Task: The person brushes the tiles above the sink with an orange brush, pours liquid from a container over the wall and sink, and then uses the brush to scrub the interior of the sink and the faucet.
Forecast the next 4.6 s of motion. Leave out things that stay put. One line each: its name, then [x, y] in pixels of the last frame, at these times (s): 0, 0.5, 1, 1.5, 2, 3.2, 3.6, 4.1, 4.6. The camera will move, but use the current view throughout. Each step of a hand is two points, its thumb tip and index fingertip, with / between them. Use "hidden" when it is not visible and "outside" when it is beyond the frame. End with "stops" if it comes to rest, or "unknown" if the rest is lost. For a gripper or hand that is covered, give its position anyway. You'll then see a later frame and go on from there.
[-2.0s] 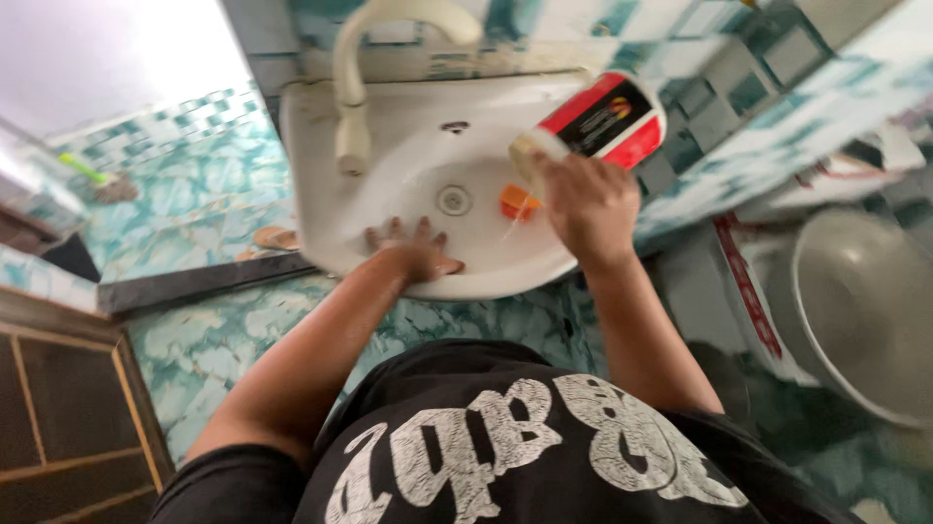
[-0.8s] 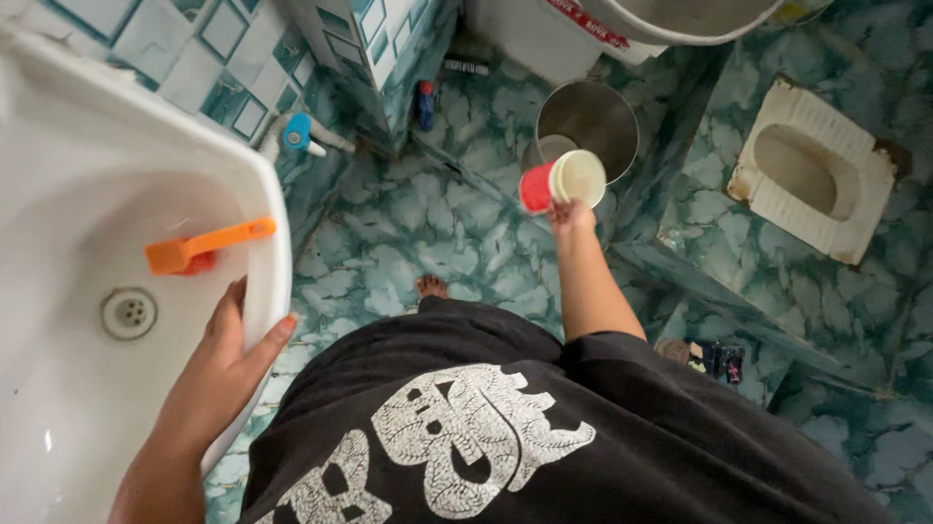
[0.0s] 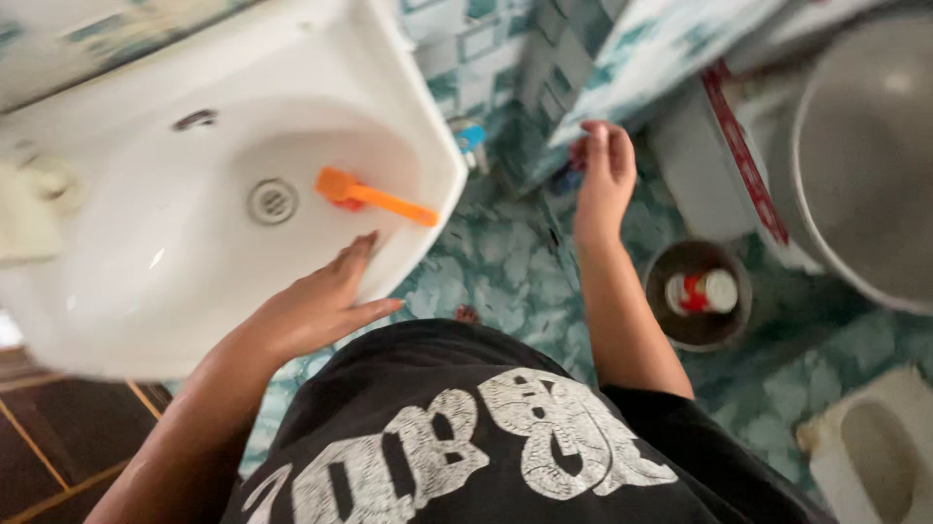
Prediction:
orange brush with red bristles: [373, 196] [283, 180] [241, 153] [250, 148] [218, 128] [218, 123] [220, 128] [220, 125] [164, 109]
cream faucet handle: [20, 226] [20, 226] outside outside outside [16, 269] [18, 267] [16, 271] [8, 270]
left hand: [395, 304]/[369, 232] [271, 309]/[278, 280] outside outside/[40, 276] [19, 250]/[28, 277] [46, 250]/[10, 267] [50, 248]/outside [47, 250]/outside [43, 249]/[8, 271]
right hand: [601, 132]/[585, 132] [301, 200]/[288, 179] [228, 164]/[213, 195] [238, 164]/[222, 183] [202, 146]/[190, 163] [199, 142]/[181, 158] [202, 145]/[189, 162] [204, 141]/[191, 157] [152, 167]/[130, 136]

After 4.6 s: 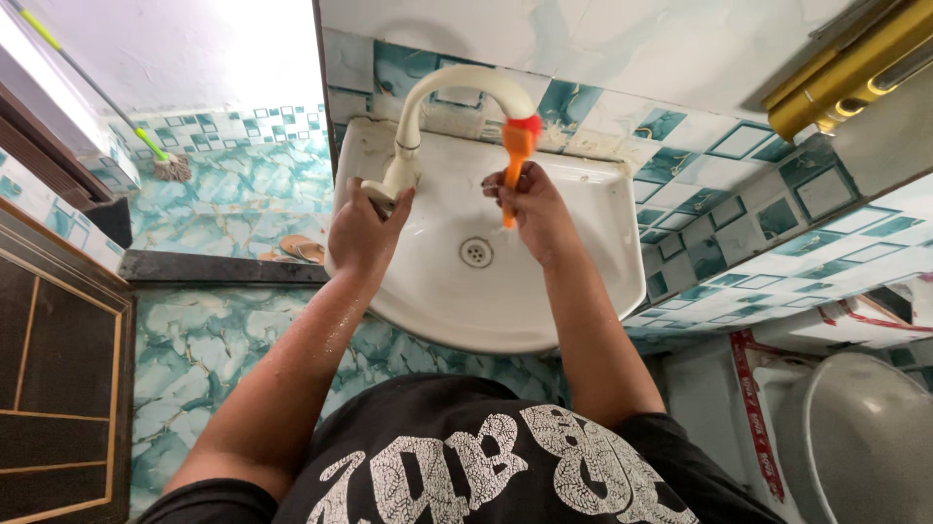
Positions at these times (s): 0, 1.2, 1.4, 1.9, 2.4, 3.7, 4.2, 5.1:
orange brush with red bristles: [515, 164] [531, 211] [523, 217] [448, 282] [441, 248] [445, 275] [453, 258] [478, 243]
right hand: [503, 189]/[506, 168] [523, 202]/[499, 199] [529, 198]/[496, 204] [466, 278]/[461, 272] [462, 254]/[455, 247] [471, 274]/[468, 270] [483, 267]/[472, 264] [485, 249]/[493, 257]

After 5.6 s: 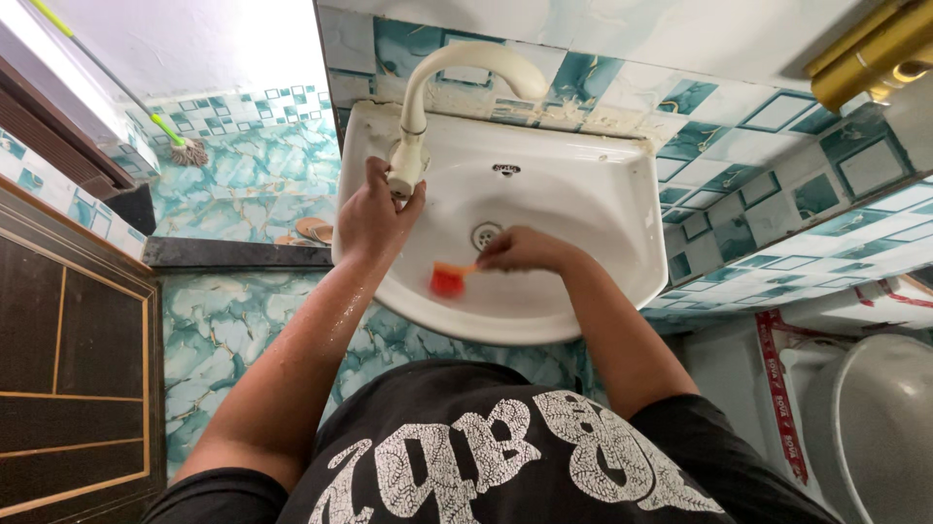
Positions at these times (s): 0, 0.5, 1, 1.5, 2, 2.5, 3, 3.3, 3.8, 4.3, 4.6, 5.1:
orange brush with red bristles: [464, 274] [484, 212] [493, 215] [493, 231] stops
right hand: [488, 258]/[492, 259] [495, 227]/[489, 212] [508, 216]/[503, 215] [529, 169]/[529, 162] [520, 169]/[526, 169] [520, 169]/[528, 168] [519, 169]/[526, 167] [522, 171]/[525, 170] [519, 168]/[526, 164] [588, 144]/[571, 133] [662, 142]/[575, 115] [672, 134]/[583, 114]

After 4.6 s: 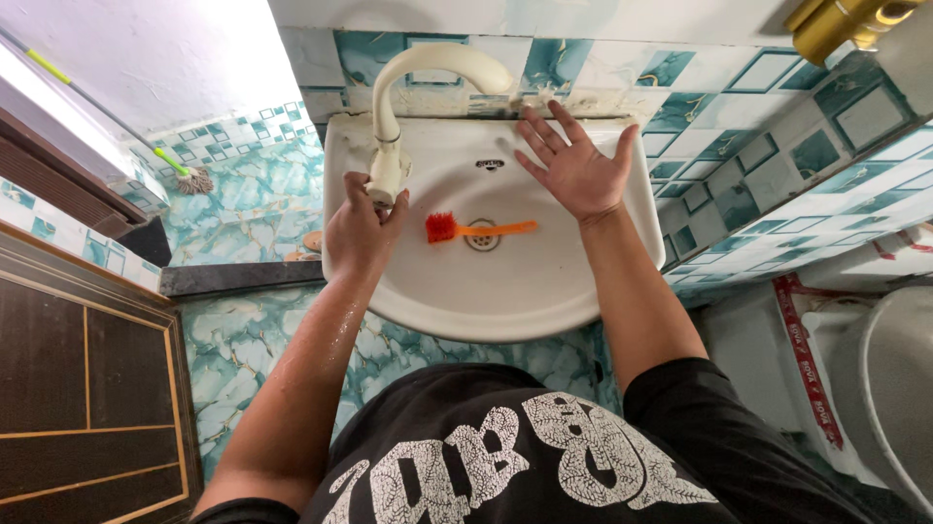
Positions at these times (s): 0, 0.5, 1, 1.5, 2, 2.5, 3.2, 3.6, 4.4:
orange brush with red bristles: [478, 230] [478, 230] [469, 235] [455, 214] [463, 190] [471, 153] [416, 121] [403, 122] [410, 115]
right hand: [640, 122]/[549, 104] [648, 112]/[555, 103] [487, 246]/[488, 232] [472, 221]/[467, 229] [476, 190]/[464, 192] [484, 177]/[481, 163] [446, 149]/[444, 115] [439, 147]/[434, 114] [440, 146]/[436, 115]

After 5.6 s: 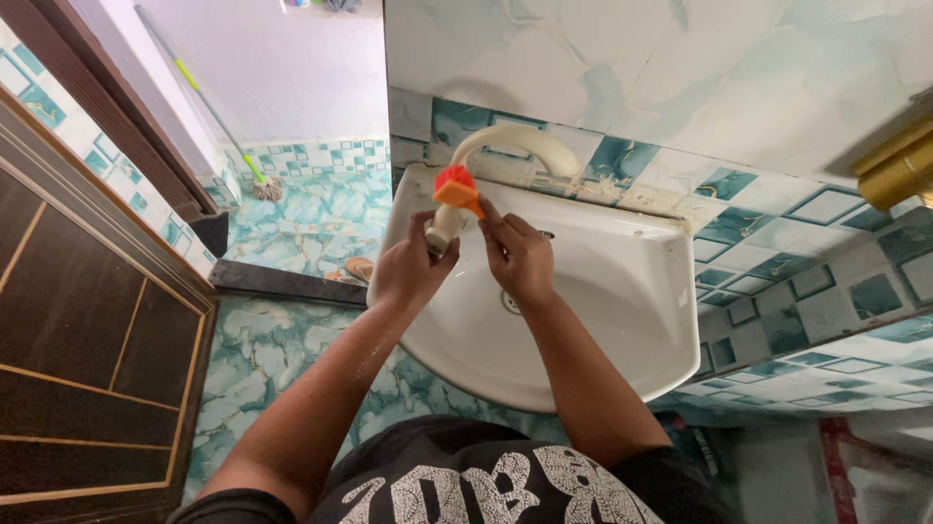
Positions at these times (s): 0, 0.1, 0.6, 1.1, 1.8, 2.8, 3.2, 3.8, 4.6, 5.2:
orange brush with red bristles: [468, 201] [464, 215] [473, 208] [478, 200] [475, 206] [467, 212] [467, 213] [478, 212] [478, 211] [471, 222]
right hand: [483, 224]/[479, 194] [482, 234]/[475, 204] [488, 233]/[485, 206] [491, 225]/[492, 194] [486, 233]/[484, 202] [481, 237]/[479, 208] [481, 240]/[480, 207] [491, 237]/[491, 207] [488, 240]/[490, 208] [489, 245]/[484, 215]

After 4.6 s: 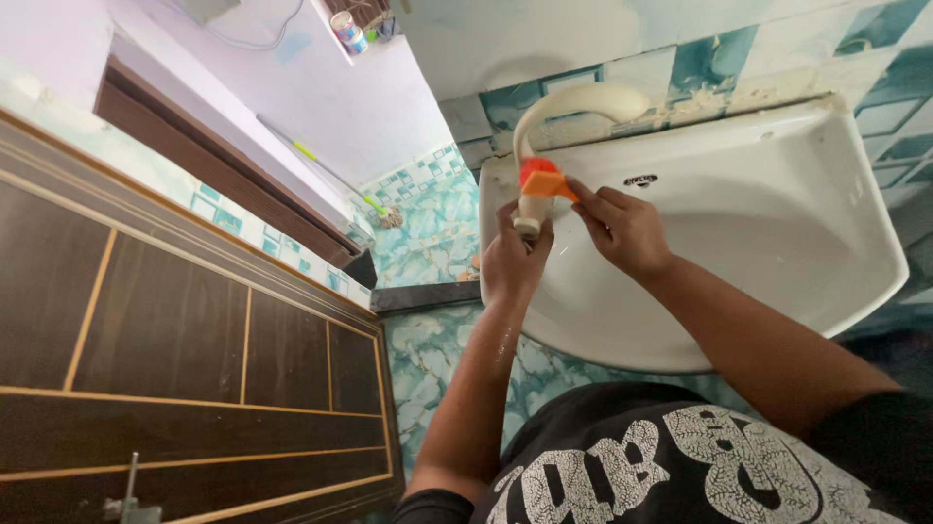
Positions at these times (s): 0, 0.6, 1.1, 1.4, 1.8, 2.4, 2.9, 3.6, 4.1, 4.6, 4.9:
orange brush with red bristles: [555, 185] [553, 197] [554, 190] [558, 187] [558, 185] [566, 177] [572, 171] [555, 190] [552, 196] [548, 196] [581, 160]
right hand: [575, 210]/[566, 177] [579, 214]/[564, 186] [579, 209]/[568, 183] [578, 207]/[568, 178] [579, 205]/[567, 178] [581, 203]/[576, 179] [591, 189]/[589, 162] [577, 206]/[571, 179] [576, 211]/[567, 184] [573, 212]/[562, 185] [597, 181]/[597, 155]

